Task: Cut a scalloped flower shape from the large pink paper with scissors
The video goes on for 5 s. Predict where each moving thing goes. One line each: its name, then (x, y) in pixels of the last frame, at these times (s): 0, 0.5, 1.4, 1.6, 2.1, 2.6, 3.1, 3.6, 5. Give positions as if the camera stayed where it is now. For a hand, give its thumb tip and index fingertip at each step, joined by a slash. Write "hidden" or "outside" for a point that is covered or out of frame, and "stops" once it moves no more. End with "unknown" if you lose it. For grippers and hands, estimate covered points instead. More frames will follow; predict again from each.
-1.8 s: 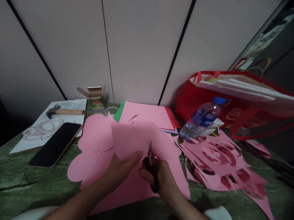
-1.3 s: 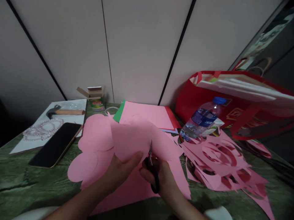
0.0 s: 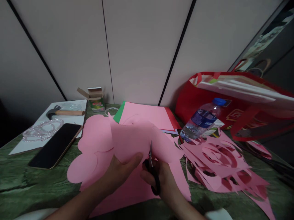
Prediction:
right hand: (136, 174)/(149, 166) (137, 173)/(150, 161) (140, 173)/(150, 162) (139, 171)/(150, 161) (137, 173)/(138, 167) (140, 172)/(141, 167) (141, 172)/(142, 167) (141, 170)/(146, 168) (142, 170)/(146, 167)

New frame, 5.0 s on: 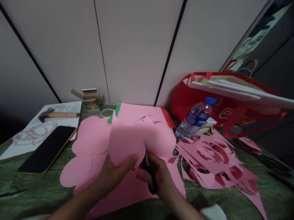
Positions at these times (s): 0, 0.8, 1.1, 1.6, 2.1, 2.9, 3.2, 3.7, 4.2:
left hand: (135, 155)/(134, 154) (133, 153)/(131, 157) (134, 154)/(131, 159) (134, 154)/(130, 155) (132, 154)/(128, 161) (136, 156)/(131, 162) (136, 155)/(130, 160) (136, 154)/(130, 158) (135, 155)/(127, 161)
right hand: (135, 171)/(140, 167) (134, 171)/(140, 166) (135, 172)/(142, 167) (135, 174)/(141, 167) (136, 171)/(141, 168) (134, 177)/(139, 170) (133, 181)/(140, 169) (134, 177)/(143, 171) (134, 178)/(140, 171)

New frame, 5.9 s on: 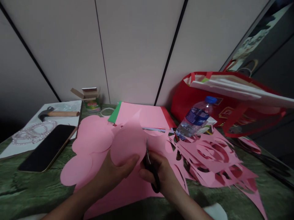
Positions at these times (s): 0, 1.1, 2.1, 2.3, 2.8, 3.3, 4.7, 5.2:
left hand: (137, 155)/(130, 170) (135, 154)/(126, 168) (132, 151)/(125, 162) (132, 150)/(124, 162) (138, 153)/(133, 177) (141, 156)/(132, 178) (135, 157)/(129, 165) (135, 156)/(128, 166)
right hand: (136, 176)/(144, 167) (136, 171)/(142, 168) (139, 171)/(144, 172) (138, 170)/(143, 171) (137, 170)/(141, 171) (137, 177)/(144, 166) (140, 171)/(145, 167) (139, 171)/(145, 168)

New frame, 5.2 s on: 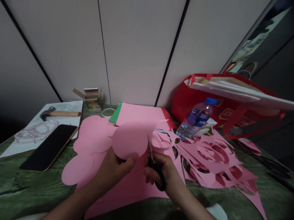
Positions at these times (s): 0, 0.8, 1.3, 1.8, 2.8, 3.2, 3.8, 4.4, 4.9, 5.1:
pink paper cutout: (130, 141) (130, 147) stops
left hand: (136, 155)/(130, 166) (139, 156)/(133, 171) (138, 155)/(132, 170) (137, 154)/(133, 165) (139, 155)/(133, 170) (139, 156)/(133, 172) (139, 156)/(133, 171) stops
right hand: (141, 171)/(146, 168) (138, 176)/(145, 167) (140, 176)/(146, 168) (137, 172)/(145, 169) (138, 177)/(144, 168) stops

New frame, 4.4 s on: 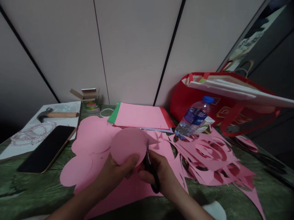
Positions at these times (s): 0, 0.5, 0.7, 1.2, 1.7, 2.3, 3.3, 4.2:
left hand: (136, 156)/(131, 170) (137, 156)/(130, 171) (137, 155)/(131, 170) (135, 153)/(131, 166) (133, 153)/(129, 167) (133, 149)/(127, 167) (136, 153)/(132, 160) (132, 150)/(126, 168)
right hand: (136, 178)/(142, 166) (137, 178)/(144, 168) (137, 177)/(143, 168) (136, 175)/(143, 167) (136, 172)/(143, 168) (134, 175)/(141, 171) stops

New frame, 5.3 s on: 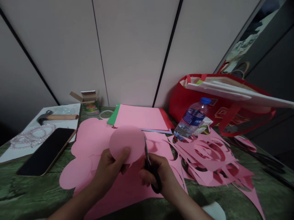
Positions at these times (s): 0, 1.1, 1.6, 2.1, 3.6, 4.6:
left hand: (130, 148)/(123, 169) (135, 152)/(128, 171) (133, 151)/(126, 172) (134, 151)/(128, 171) (132, 149)/(124, 174) (130, 147)/(121, 171)
right hand: (135, 172)/(143, 171) (136, 180)/(140, 166) (134, 180)/(140, 167) (135, 179)/(141, 168) (134, 177)/(144, 171) (135, 175)/(143, 172)

